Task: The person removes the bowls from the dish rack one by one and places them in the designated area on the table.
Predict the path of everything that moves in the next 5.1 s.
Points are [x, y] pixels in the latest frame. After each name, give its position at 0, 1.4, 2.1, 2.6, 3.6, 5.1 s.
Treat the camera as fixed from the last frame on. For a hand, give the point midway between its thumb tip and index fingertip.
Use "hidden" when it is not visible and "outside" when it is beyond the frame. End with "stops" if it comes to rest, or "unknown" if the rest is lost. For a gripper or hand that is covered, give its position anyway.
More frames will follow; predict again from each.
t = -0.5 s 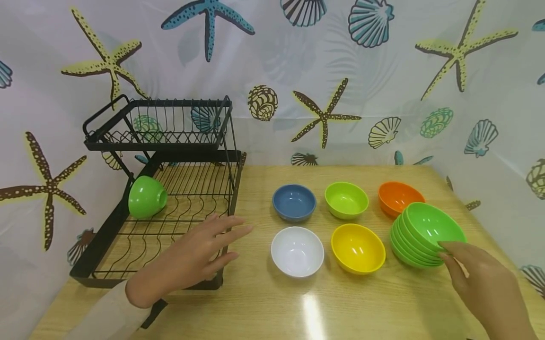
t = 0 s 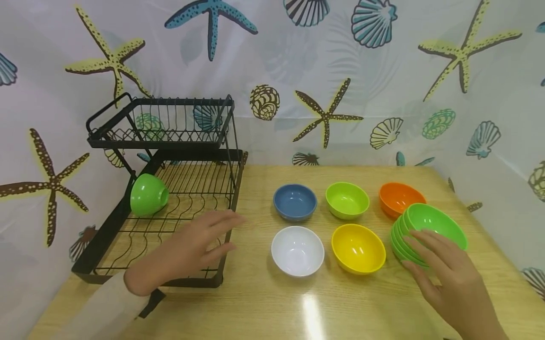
green plastic bowl: [148, 195] [152, 195] [152, 195] [157, 196] [171, 198] [296, 287]
left hand: [244, 230] [157, 174] [148, 191] unknown
right hand: [400, 249] [340, 268] [341, 265] [340, 267] [338, 268] [320, 289]

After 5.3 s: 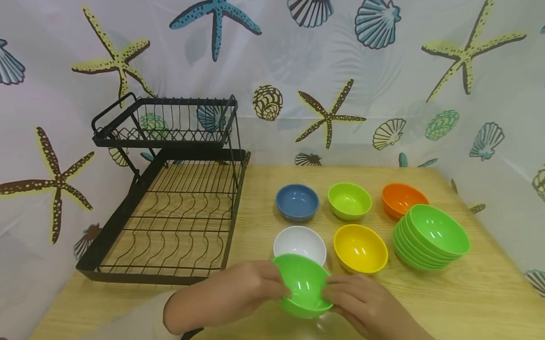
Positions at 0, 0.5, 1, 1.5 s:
green plastic bowl: [303, 285] [304, 287] [375, 233] [444, 224]
left hand: [284, 291] [287, 292] [280, 263] [273, 260]
right hand: [323, 298] [325, 304] [394, 257] [443, 237]

